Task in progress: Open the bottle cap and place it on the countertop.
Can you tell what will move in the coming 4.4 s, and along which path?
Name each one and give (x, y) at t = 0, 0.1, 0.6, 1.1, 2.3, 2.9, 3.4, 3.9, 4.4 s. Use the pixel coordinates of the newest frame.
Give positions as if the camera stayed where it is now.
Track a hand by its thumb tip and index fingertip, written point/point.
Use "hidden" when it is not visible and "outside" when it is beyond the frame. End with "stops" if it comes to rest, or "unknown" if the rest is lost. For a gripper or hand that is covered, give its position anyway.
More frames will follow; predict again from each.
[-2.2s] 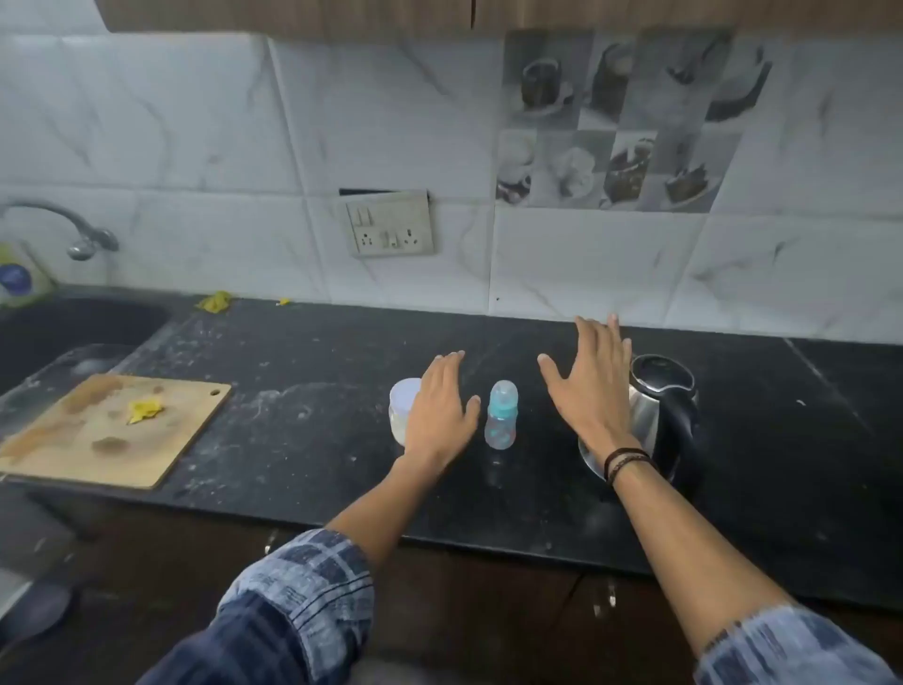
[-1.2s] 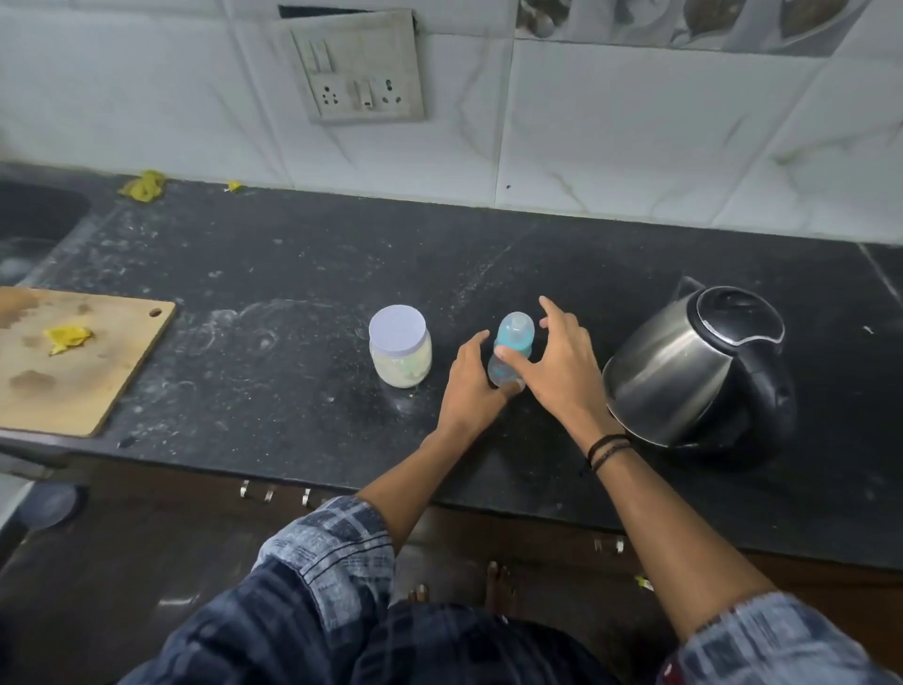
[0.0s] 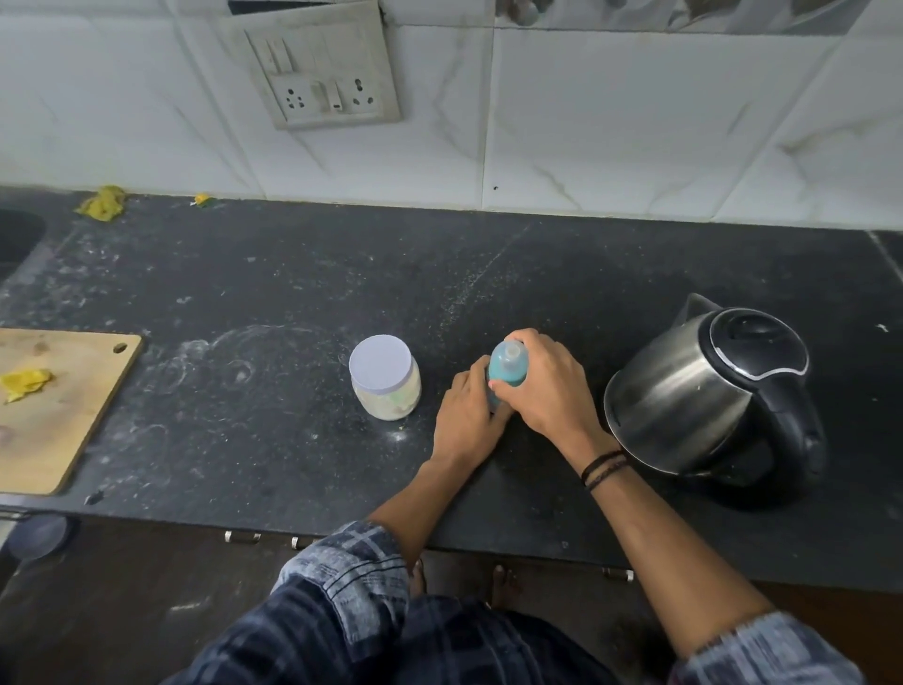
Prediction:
right hand: (494, 384)/(512, 341) (494, 385)/(511, 341) (495, 389)/(507, 336) (503, 391)/(501, 340) (503, 394)/(493, 329) (503, 392)/(494, 337) (495, 392)/(495, 336) (488, 394)/(492, 319) (488, 389)/(492, 318)

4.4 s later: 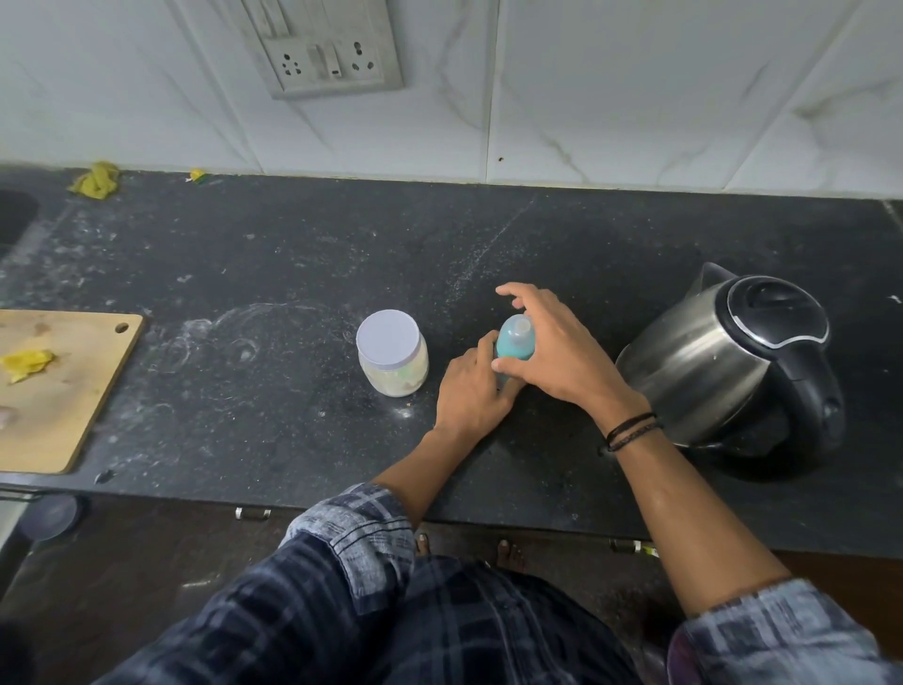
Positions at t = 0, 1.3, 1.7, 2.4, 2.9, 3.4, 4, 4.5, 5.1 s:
teal baby bottle cap: (516, 338) (519, 335) (518, 335) (518, 335) (519, 335) (519, 334) (525, 331) (563, 319) (553, 345)
left hand: (522, 370)/(494, 331) (527, 369)/(493, 333) (529, 369)/(495, 331) (529, 369)/(494, 335) (526, 370)/(492, 333) (526, 369)/(494, 333) (529, 370)/(496, 334) (533, 380)/(498, 333) (441, 343)/(412, 280)
right hand: (498, 364)/(502, 291) (500, 352)/(510, 290) (493, 351)/(515, 285) (499, 352)/(515, 305) (497, 354)/(511, 301) (500, 352)/(510, 303) (515, 354)/(512, 308) (558, 338)/(560, 302) (555, 357)/(552, 312)

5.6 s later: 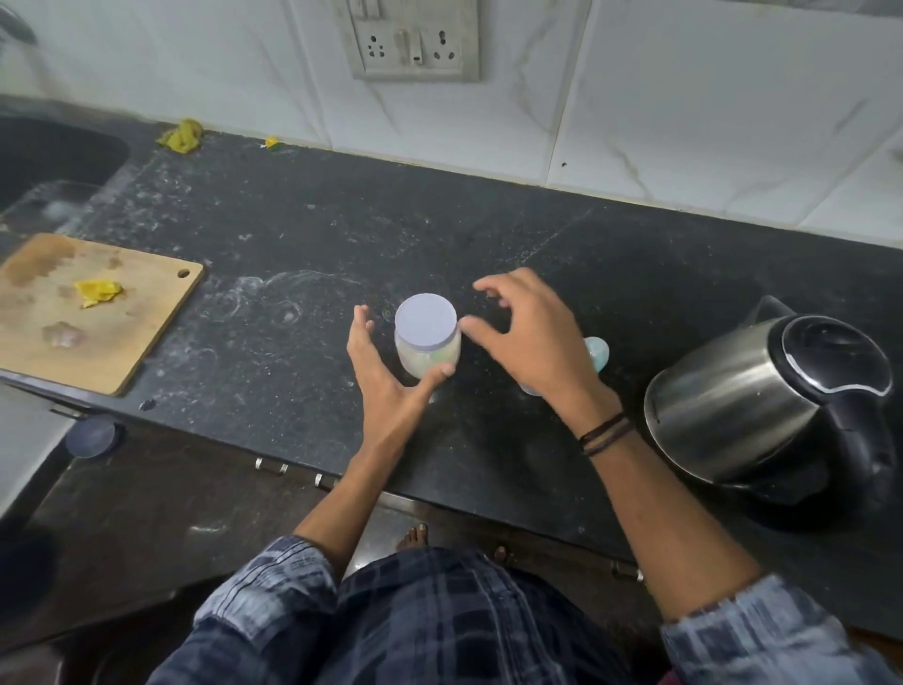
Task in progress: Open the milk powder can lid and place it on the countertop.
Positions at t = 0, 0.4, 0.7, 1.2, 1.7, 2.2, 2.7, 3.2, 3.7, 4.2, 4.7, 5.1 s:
left hand: (452, 363)/(363, 312) (460, 354)/(414, 307) (458, 352)/(420, 305) (461, 348)/(416, 296) (460, 352)/(414, 298) (458, 357)/(416, 305) (454, 359)/(425, 317) (450, 361)/(431, 316) (453, 359)/(428, 313) stops
right hand: (466, 319)/(478, 287) (400, 345)/(434, 289) (403, 339)/(432, 298) (389, 328)/(431, 303) (391, 322)/(429, 308) (392, 328)/(428, 306) (400, 342)/(421, 303) (407, 350)/(408, 288) (411, 344)/(409, 284) (411, 341)/(407, 278) (418, 347)/(406, 277) (408, 347)/(405, 269)

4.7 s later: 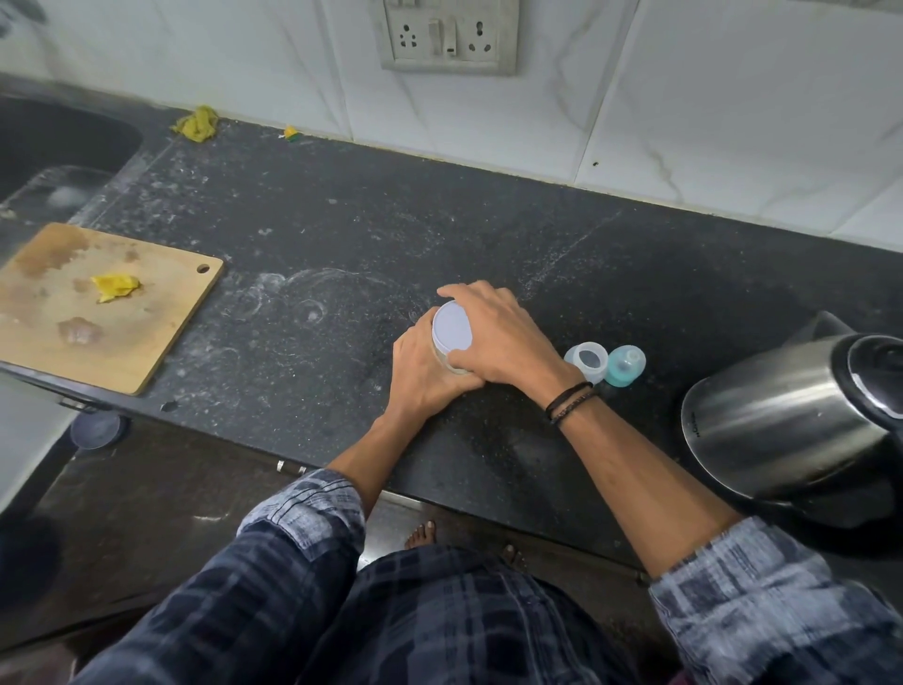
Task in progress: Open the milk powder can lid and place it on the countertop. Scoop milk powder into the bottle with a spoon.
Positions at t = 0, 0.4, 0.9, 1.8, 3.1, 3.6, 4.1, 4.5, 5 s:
lavender jar lid: (456, 326) (455, 326) (455, 325) (454, 326) (508, 349) (512, 427) stops
right hand: (455, 354)/(443, 282) (446, 355)/(443, 273) (442, 349)/(444, 274) (443, 347)/(435, 280) (485, 366)/(513, 310) (497, 455)/(527, 424) (486, 461)/(516, 424) (475, 325)/(468, 322) (474, 313)/(461, 312)

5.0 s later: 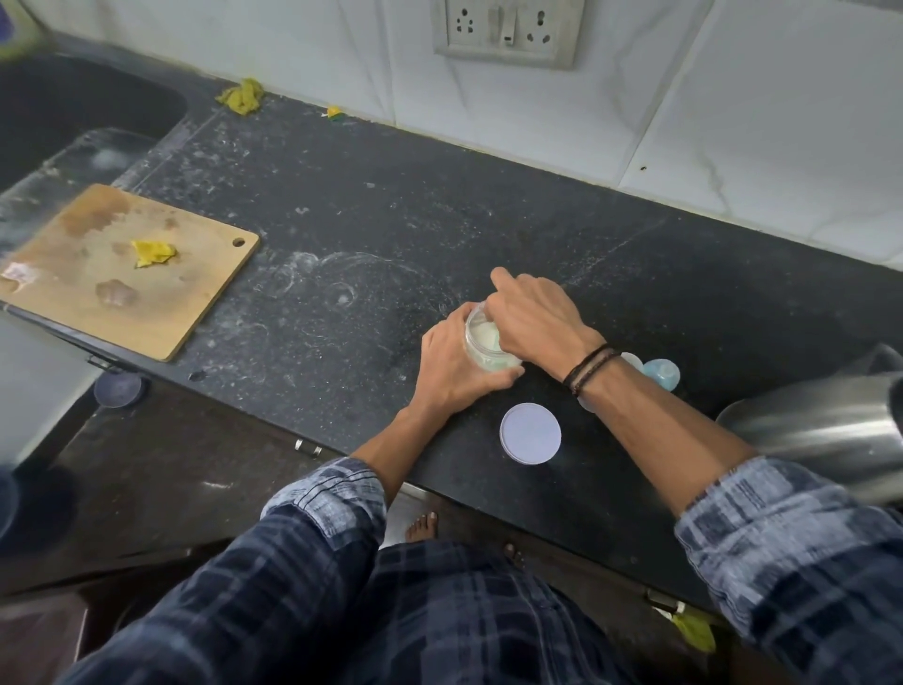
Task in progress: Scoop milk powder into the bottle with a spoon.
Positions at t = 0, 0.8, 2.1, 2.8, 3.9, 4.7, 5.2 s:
right hand: (509, 312)/(495, 310) (520, 311)/(506, 308) (503, 346)/(508, 335) (516, 334)/(520, 334) (532, 334)/(533, 340) stops

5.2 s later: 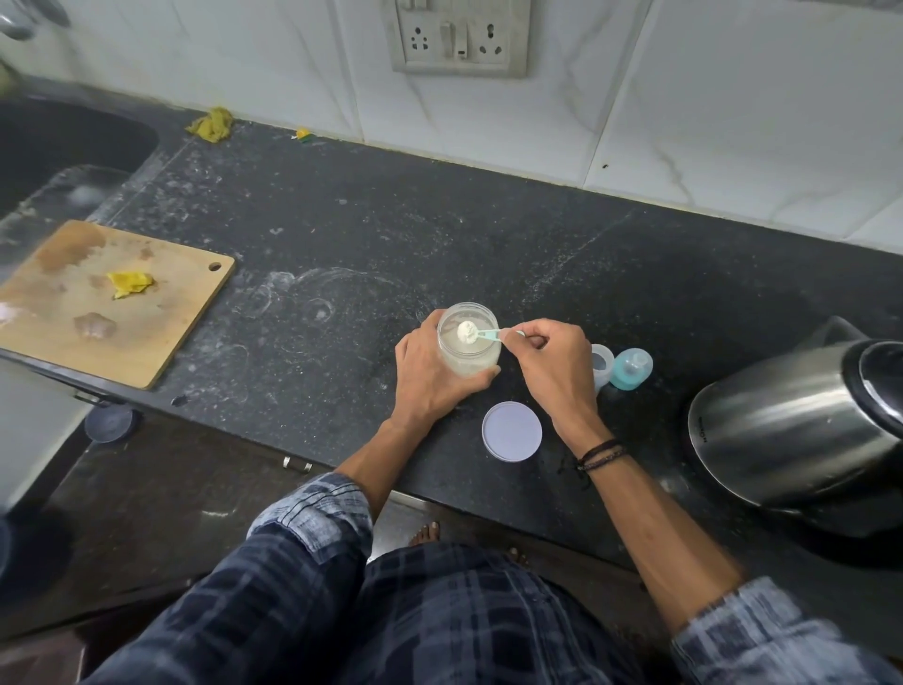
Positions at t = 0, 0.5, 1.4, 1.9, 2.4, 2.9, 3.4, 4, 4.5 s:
small mint-green measuring scoop: (480, 333) (482, 330) (621, 333) (625, 359) (622, 362) (608, 366) (610, 365) (627, 360) (619, 346)
left hand: (500, 368)/(469, 318) (505, 372)/(468, 314) (571, 367)/(558, 304) (608, 392)/(580, 327) (606, 387)/(587, 346) (605, 388)/(588, 347) (604, 389)/(585, 347) (609, 390)/(588, 345) (537, 360)/(550, 301)
right hand: (506, 331)/(507, 338) (511, 331)/(512, 342) (652, 353)/(647, 360) (660, 374)/(658, 372) (649, 374)/(648, 375) (634, 386)/(634, 389) (635, 387)/(634, 386) (651, 380)/(651, 381) (646, 367)/(645, 372)

